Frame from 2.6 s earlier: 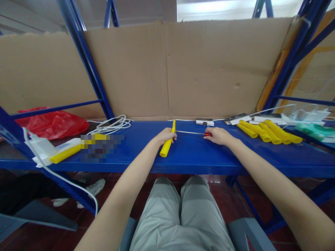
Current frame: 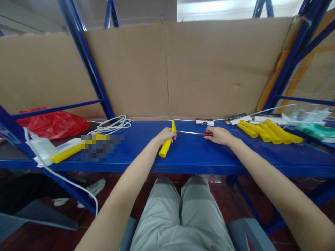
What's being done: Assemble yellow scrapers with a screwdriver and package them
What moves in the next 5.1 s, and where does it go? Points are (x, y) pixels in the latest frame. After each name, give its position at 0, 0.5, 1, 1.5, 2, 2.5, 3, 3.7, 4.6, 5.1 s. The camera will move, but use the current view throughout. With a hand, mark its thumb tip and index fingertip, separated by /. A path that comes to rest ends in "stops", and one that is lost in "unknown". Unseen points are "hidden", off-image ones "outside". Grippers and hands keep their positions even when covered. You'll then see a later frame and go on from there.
red-handled screwdriver: (202, 134) (203, 132) (207, 130) (210, 130) stops
left hand: (175, 137)/(177, 135) (176, 136)/(177, 134) (173, 135)/(175, 133) (174, 135)/(175, 134) (173, 133)/(171, 127) (174, 134)/(169, 125) (173, 135)/(170, 126) (175, 135)/(172, 128) stops
right hand: (205, 136)/(207, 135) (207, 135)/(209, 134) (211, 133)/(213, 132) (214, 132)/(214, 132) (215, 131)/(214, 130) (216, 130)/(215, 129) (216, 130)/(215, 129) (216, 130)/(215, 127) (209, 125)/(204, 125) (207, 126)/(205, 127)

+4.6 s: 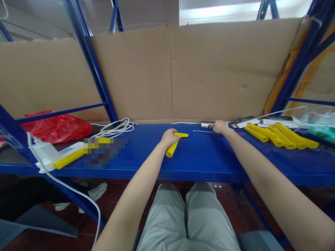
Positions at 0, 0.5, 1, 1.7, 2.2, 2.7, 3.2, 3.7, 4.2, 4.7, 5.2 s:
left hand: (178, 138)/(177, 131) (177, 136)/(177, 131) (177, 136)/(176, 131) (178, 142)/(178, 134) (178, 141)/(181, 134) (178, 140)/(184, 136) (180, 139)/(188, 134) stops
right hand: (214, 128)/(209, 128) (212, 129)/(210, 130) (213, 130)/(212, 131) (215, 129)/(212, 130) (217, 127)/(213, 127) (200, 131)/(197, 133) (191, 131)/(191, 134) (191, 133)/(191, 135) (195, 133)/(188, 135) (194, 133)/(188, 137) (191, 134)/(190, 137)

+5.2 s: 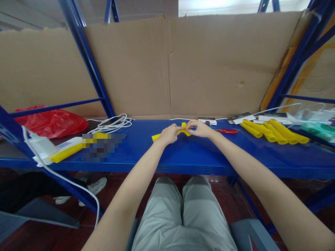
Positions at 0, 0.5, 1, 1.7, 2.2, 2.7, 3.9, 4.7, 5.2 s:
right hand: (187, 130)/(187, 132) (188, 131)/(189, 132) (189, 128)/(188, 130) (194, 127)/(191, 129) (190, 130)/(189, 133) (190, 131)/(189, 135) (210, 123)/(213, 123) (209, 126)/(211, 124) unknown

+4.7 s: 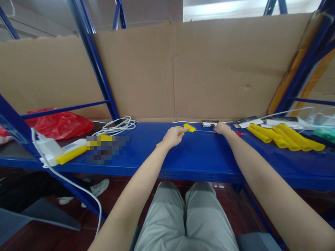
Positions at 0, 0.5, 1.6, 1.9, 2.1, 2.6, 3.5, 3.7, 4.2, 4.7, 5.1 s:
left hand: (182, 133)/(189, 128) (182, 134)/(190, 129) (182, 134)/(190, 129) (182, 134)/(190, 129) (183, 134)/(191, 129) (183, 134)/(191, 130) (183, 134)/(190, 129) (183, 134)/(190, 129) (183, 134)/(190, 129) (183, 134)/(190, 128) (185, 125)/(184, 114)

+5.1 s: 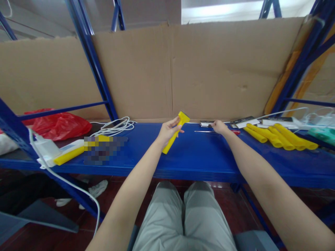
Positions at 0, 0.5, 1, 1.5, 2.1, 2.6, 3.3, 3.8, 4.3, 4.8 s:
yellow T-shaped scraper: (175, 133) (176, 140) (177, 143) (177, 143) (177, 143) (176, 143) (174, 141) stops
left hand: (183, 126)/(181, 115) (182, 133)/(182, 125) (184, 136)/(185, 129) (185, 136)/(187, 131) (184, 137)/(186, 132) (182, 136)/(184, 130) (179, 134)/(179, 127) stops
right hand: (212, 124)/(211, 126) (195, 119)/(197, 122) (184, 126)/(186, 128) (183, 128)/(185, 130) (182, 128)/(183, 126) (185, 129)/(185, 126) unknown

